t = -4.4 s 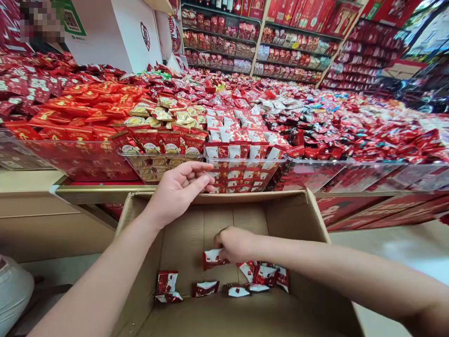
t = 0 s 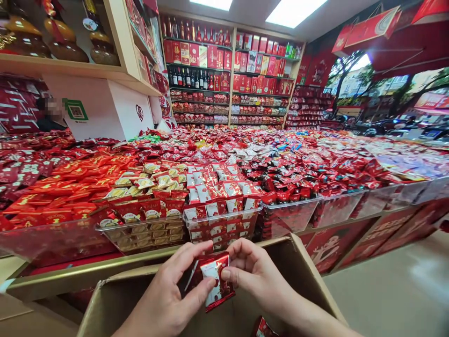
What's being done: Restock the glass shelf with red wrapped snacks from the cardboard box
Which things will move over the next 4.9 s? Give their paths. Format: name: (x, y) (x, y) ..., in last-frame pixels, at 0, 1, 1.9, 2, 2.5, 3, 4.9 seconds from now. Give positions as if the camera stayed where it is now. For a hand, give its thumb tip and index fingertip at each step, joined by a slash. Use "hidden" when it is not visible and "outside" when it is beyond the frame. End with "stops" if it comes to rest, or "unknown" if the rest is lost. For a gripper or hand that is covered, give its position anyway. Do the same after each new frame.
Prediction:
red and white snack packet: (217, 280) (214, 261) (218, 161) (218, 162) hidden hidden hidden
red and white snack packet: (194, 278) (190, 269) (175, 258) (175, 260) (180, 255) (190, 254) (191, 161)
left hand: (209, 278)/(212, 246) (216, 264)/(199, 231) (182, 235)/(177, 220) (178, 234)/(176, 220) (171, 233)/(172, 214) (189, 241)/(188, 231) unknown
right hand: (221, 277)/(230, 262) (223, 254)/(225, 256) (217, 169)/(219, 163) (217, 169)/(219, 164) (188, 245)/(195, 247) (188, 266)/(199, 255) (191, 164)/(190, 165)

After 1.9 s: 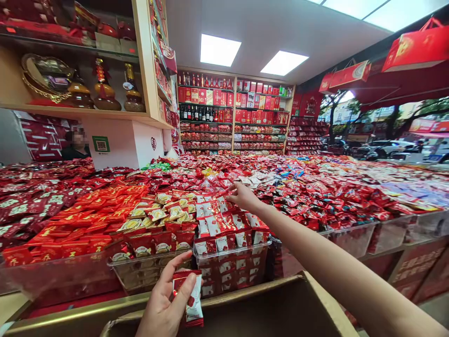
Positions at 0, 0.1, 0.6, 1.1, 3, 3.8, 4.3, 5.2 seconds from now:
red and white snack packet: (189, 298) (189, 300) (194, 295) (204, 294) (202, 191) (203, 198) stops
left hand: (198, 271)/(191, 253) (195, 270)/(190, 253) (188, 269)/(186, 247) (204, 278)/(201, 266) unknown
right hand: (226, 199)/(229, 193) (227, 199)/(228, 194) (203, 283)/(209, 286) (203, 308)/(213, 295) (202, 193)/(201, 194) unknown

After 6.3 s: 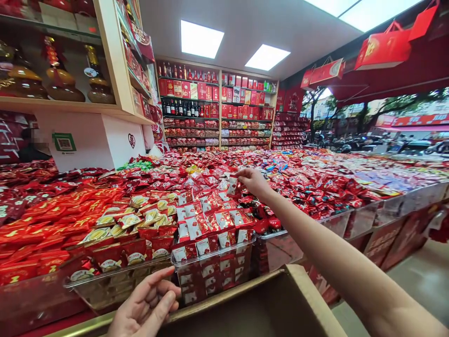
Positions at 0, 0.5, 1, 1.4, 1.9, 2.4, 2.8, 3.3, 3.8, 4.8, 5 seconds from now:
red and white snack packet: (234, 186) (225, 189) (224, 197) (223, 191) (224, 198) stops
right hand: (237, 178)/(233, 177) (230, 196)/(225, 197) (226, 198)/(226, 199) (227, 199)/(227, 191) (224, 204)/(225, 196) (215, 188)/(224, 188) (221, 187)/(224, 188) unknown

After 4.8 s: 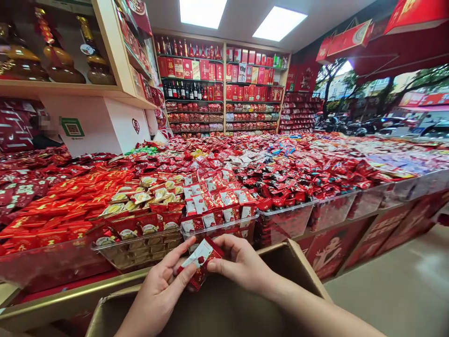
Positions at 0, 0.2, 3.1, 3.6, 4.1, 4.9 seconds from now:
red and white snack packet: (200, 262) (201, 261) (205, 157) hidden hidden hidden
red and white snack packet: hidden hidden hidden hidden outside (196, 264)
right hand: (207, 266)/(207, 252) (208, 264)/(207, 256) (202, 162)/(203, 163) unknown

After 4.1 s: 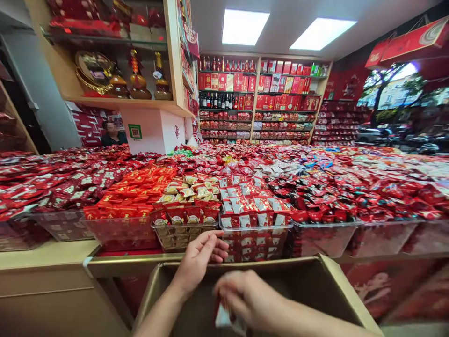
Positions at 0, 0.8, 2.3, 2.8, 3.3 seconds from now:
red and white snack packet: (229, 316) (236, 252) hidden hidden hidden
left hand: (217, 238)/(225, 237) (235, 252)/(222, 224) (229, 250)/(228, 240) (230, 251)/(230, 242) (226, 245)/(231, 241)
right hand: (215, 292)/(210, 295) (241, 249)/(244, 247) (258, 195)/(258, 197) unknown

